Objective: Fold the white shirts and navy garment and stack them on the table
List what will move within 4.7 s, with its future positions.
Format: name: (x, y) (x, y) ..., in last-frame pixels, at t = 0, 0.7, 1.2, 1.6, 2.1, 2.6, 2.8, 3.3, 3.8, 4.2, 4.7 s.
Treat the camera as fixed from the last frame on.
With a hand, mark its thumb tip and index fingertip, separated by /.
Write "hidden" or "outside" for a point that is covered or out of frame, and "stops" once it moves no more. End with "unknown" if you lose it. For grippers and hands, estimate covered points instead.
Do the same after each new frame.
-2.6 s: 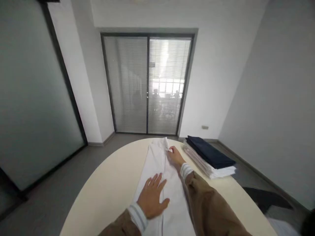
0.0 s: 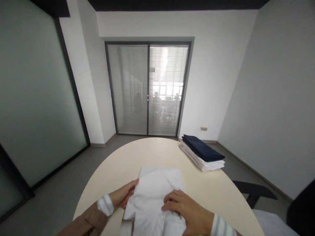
white shirt: (157, 199) (162, 187) (160, 190) (162, 196) (160, 193) (159, 195) (159, 194) (159, 190) (159, 193) (161, 188) (161, 177)
left hand: (140, 181)/(143, 192) (147, 171)/(146, 173) (146, 178)/(146, 179) (147, 180)/(147, 182) (147, 162)/(145, 158) (147, 158)/(145, 155) (147, 161)/(147, 159) (146, 159)/(143, 153) (147, 168)/(142, 158) (146, 165)/(140, 157) (149, 170)/(144, 157)
right hand: (177, 235)/(163, 210) (178, 184)/(174, 180) (176, 206)/(170, 197) (182, 162)/(184, 161) (176, 166)/(175, 156) (175, 166)/(173, 155) (174, 168)/(173, 154) (174, 164)/(173, 158) (173, 168)/(173, 161) (173, 171)/(172, 164) (176, 171)/(175, 161)

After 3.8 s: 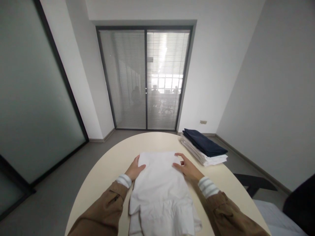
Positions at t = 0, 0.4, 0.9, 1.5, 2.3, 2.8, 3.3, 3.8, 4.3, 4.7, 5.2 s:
white shirt: (160, 190) (162, 184) (162, 173) (164, 177) (163, 166) (163, 164) (163, 162) (161, 163) (162, 163) stops
left hand: (146, 165)/(141, 154) (145, 162)/(139, 153) (149, 167)/(143, 154) (150, 183)/(152, 170) (146, 172)/(149, 164) (152, 173)/(151, 164) (150, 171)/(149, 166) (148, 177)/(150, 172) (148, 182)/(152, 179) (150, 185)/(153, 186) (152, 185)/(154, 185)
right hand: (174, 165)/(173, 156) (174, 167)/(172, 160) (177, 168)/(176, 157) (185, 181)/(177, 170) (178, 176)/(174, 166) (178, 176)/(177, 164) (181, 167)/(181, 164) (178, 177)/(175, 169) (183, 182)/(180, 179) (183, 187)/(179, 181) (181, 188)/(179, 186)

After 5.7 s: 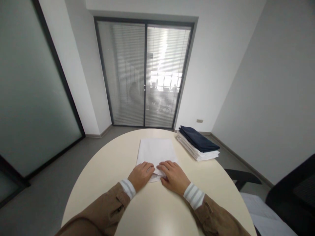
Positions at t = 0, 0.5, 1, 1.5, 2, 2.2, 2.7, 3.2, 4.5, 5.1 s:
white shirt: (157, 157) (157, 157) (157, 158) (157, 162) (157, 167) (155, 168) (157, 173) (161, 187) (161, 183) (161, 182)
left hand: (153, 173)/(154, 172) (152, 175)/(152, 176) (154, 181)/(152, 178) (155, 175)/(152, 176) (161, 193)/(167, 176) (163, 197)/(168, 178) (162, 191)/(166, 183) (139, 156)/(143, 152) (145, 153)/(143, 151) (142, 150)/(142, 147)
right hand: (163, 179)/(157, 169) (160, 180)/(157, 172) (160, 181)/(158, 177) (161, 185)/(160, 185) (155, 153)/(155, 146) (153, 154)/(154, 146) (157, 157)/(159, 150) (177, 156)/(173, 151) (178, 152)/(175, 149) (177, 150)/(174, 148)

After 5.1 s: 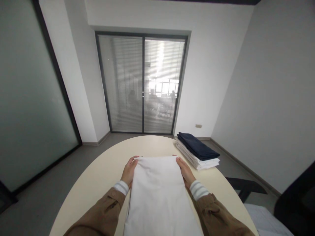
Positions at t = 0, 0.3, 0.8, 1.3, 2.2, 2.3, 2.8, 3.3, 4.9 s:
white shirt: (158, 197) (160, 195) (161, 188) (161, 185) (161, 177) (161, 177) (162, 181) (161, 180) (156, 183)
left hand: (139, 160)/(138, 157) (143, 163)/(143, 159) (145, 168)/(144, 160) (145, 169)/(144, 160) (144, 165)/(143, 160) (144, 166)/(143, 160) (142, 164)/(141, 159) (141, 163)/(142, 160) unknown
right hand: (175, 159)/(172, 156) (176, 159)/(173, 155) (174, 163)/(172, 158) (175, 168)/(173, 159) (177, 169)/(174, 160) (177, 170)/(173, 161) (177, 168)/(175, 164) (177, 168)/(175, 164) (159, 174)/(165, 166)

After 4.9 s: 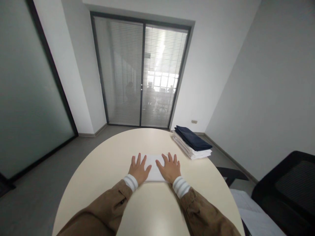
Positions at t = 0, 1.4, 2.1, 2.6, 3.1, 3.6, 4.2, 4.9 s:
white shirt: (155, 168) (162, 163) (190, 123) (193, 128) (196, 134) (194, 136) stops
right hand: (157, 161)/(163, 155) (176, 162)/(172, 156) (198, 129)/(200, 126) unknown

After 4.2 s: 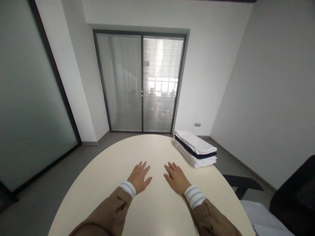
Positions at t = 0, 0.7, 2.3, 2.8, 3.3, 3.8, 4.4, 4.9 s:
white shirt: (196, 143) (196, 143) (146, 174) (155, 180) (152, 181) (142, 180) (122, 182) (121, 189)

